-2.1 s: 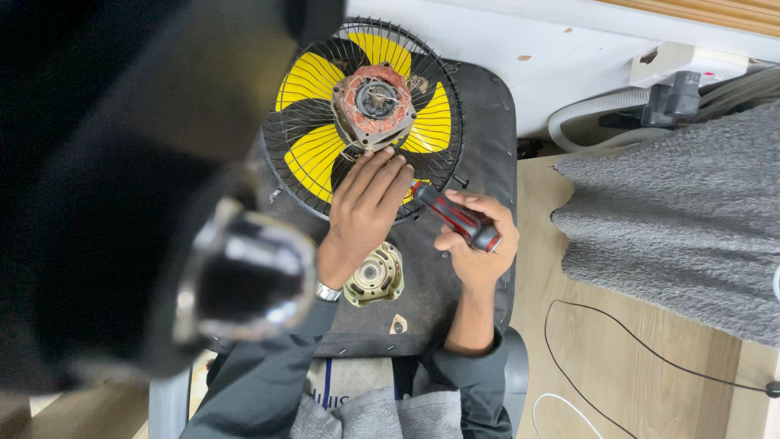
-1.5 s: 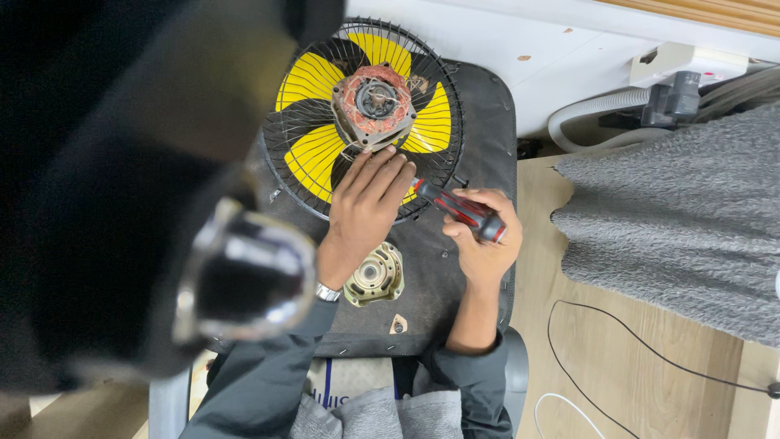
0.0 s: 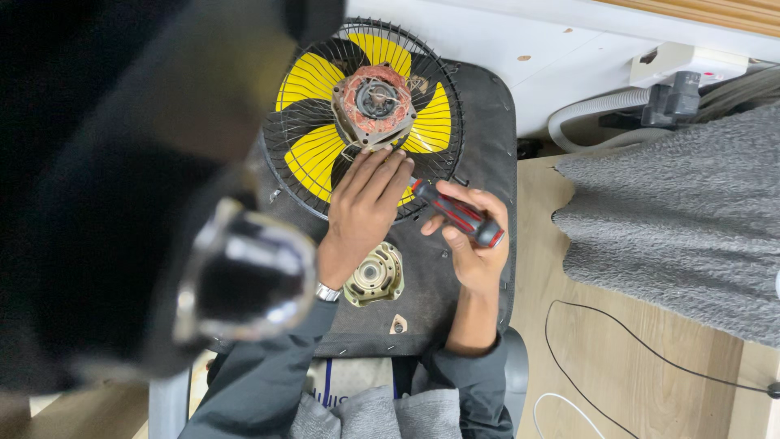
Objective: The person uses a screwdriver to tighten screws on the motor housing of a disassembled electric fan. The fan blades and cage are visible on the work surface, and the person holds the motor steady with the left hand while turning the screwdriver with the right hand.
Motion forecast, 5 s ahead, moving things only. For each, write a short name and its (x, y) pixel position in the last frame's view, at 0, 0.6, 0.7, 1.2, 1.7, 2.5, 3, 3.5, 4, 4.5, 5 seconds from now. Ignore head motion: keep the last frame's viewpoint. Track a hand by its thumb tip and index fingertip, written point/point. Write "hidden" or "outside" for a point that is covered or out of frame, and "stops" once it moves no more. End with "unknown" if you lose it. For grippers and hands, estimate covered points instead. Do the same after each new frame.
red and black screwdriver: (450, 209) (455, 205) (455, 205) (457, 197) (455, 205) (455, 204) (454, 204) (456, 203) (455, 202) (467, 201) (458, 197)
right hand: (448, 235)/(474, 194) (446, 220)/(476, 191) (448, 224)/(471, 191) (449, 205)/(466, 182) (448, 226)/(464, 184) (440, 214)/(459, 189) (444, 220)/(457, 187) (448, 217)/(463, 182) (452, 219)/(464, 182) (475, 217)/(480, 194) (525, 197)/(468, 187)

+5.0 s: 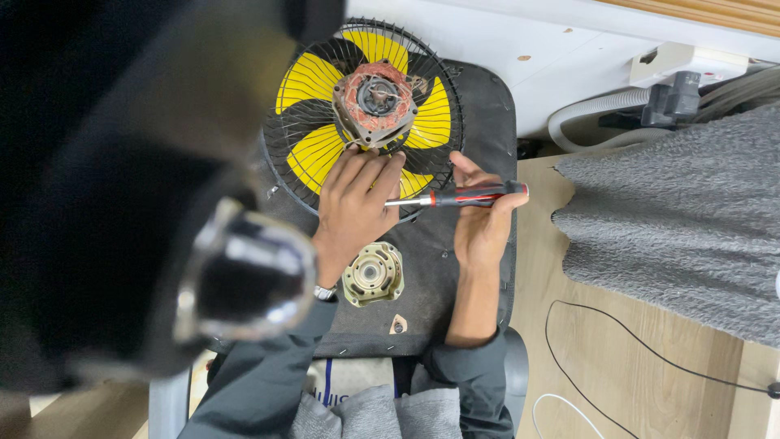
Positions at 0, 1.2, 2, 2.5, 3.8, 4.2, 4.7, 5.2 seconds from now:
red and black screwdriver: (458, 196) (452, 197) (482, 192) (468, 199) (449, 204) (457, 211) (466, 204) (450, 208)
caged fan with yellow blades and motor: (366, 121) (369, 128) (382, 134) (381, 131) (371, 122) stops
left hand: (393, 178)/(399, 154) (373, 179)/(371, 153) (359, 155)/(353, 141) (387, 173)/(378, 151) (368, 168)/(381, 151) (408, 194)/(415, 169) (404, 187)/(413, 164) (405, 188)/(411, 163)
right hand: (526, 197)/(469, 187) (506, 186)/(479, 189) (531, 203)/(493, 188) (492, 213)/(488, 191) (433, 216)/(454, 190) (444, 229)/(474, 195) (456, 219)/(483, 184) (427, 221)/(455, 195)

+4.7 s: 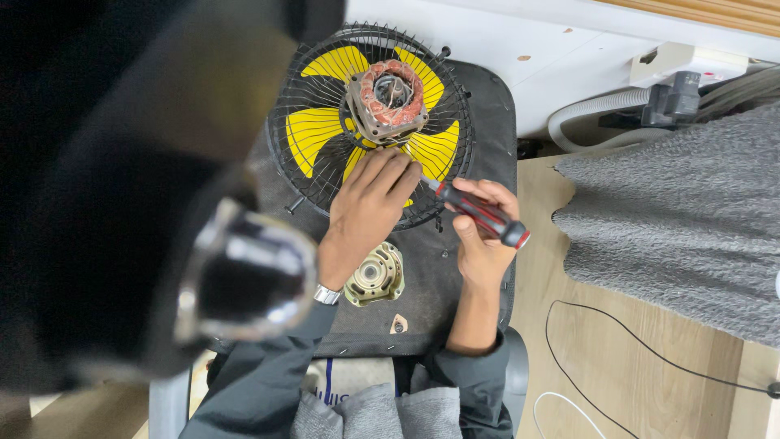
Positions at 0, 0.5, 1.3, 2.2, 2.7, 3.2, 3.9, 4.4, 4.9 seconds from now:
red and black screwdriver: (468, 206) (452, 210) (463, 213) (467, 217) (462, 208) stops
right hand: (458, 221)/(485, 186) (429, 223)/(458, 197) (448, 227)/(480, 198) (457, 238)/(484, 208) (452, 223)/(478, 197) (440, 224)/(467, 196) (454, 225)/(465, 188) (442, 226)/(459, 189) (447, 226)/(466, 194)

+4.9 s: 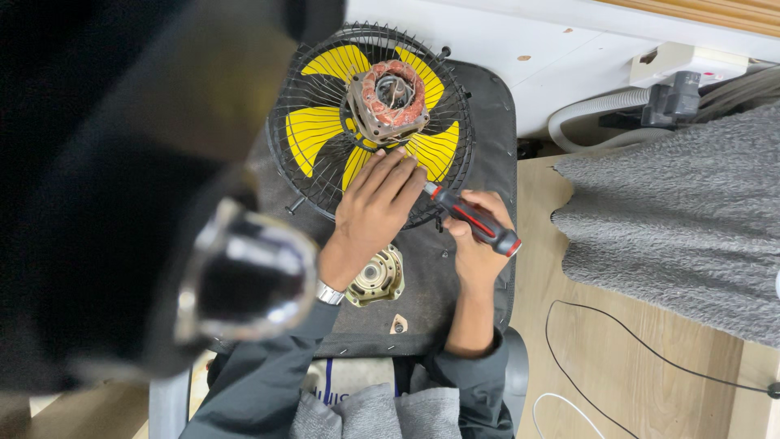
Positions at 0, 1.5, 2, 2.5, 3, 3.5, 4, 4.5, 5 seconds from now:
right hand: (447, 227)/(466, 194) (448, 229)/(468, 200) (448, 233)/(472, 201) (430, 235)/(462, 201) (437, 231)/(466, 203) (428, 241)/(462, 210) (447, 230)/(474, 204) (457, 239)/(489, 202) (457, 230)/(498, 200)

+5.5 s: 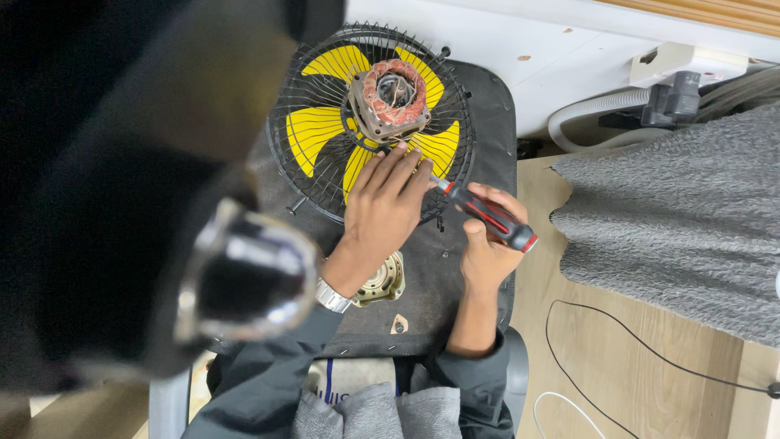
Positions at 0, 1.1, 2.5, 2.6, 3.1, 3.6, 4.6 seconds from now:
left hand: (431, 184)/(427, 162) (418, 189)/(421, 166) (414, 184)/(421, 164) (417, 182)/(420, 163) (418, 177)/(420, 159) (415, 183)/(422, 162) (411, 182)/(416, 162)
right hand: (467, 229)/(493, 197) (453, 220)/(461, 190) (455, 226)/(485, 198) (457, 222)/(485, 198) (459, 215)/(487, 196) (454, 226)/(485, 198) (442, 225)/(474, 198)

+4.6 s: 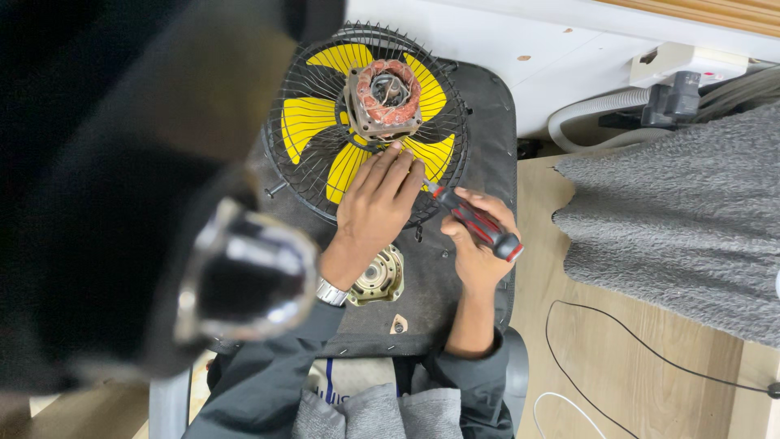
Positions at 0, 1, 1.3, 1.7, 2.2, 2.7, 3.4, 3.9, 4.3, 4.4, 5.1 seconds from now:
right hand: (441, 225)/(473, 198) (454, 228)/(484, 199) (450, 228)/(485, 200) (452, 233)/(481, 209) (450, 227)/(474, 201) (450, 224)/(484, 202) (442, 224)/(475, 199) (433, 220)/(461, 188) (445, 218)/(478, 189) (446, 218)/(474, 187) (457, 220)/(487, 183)

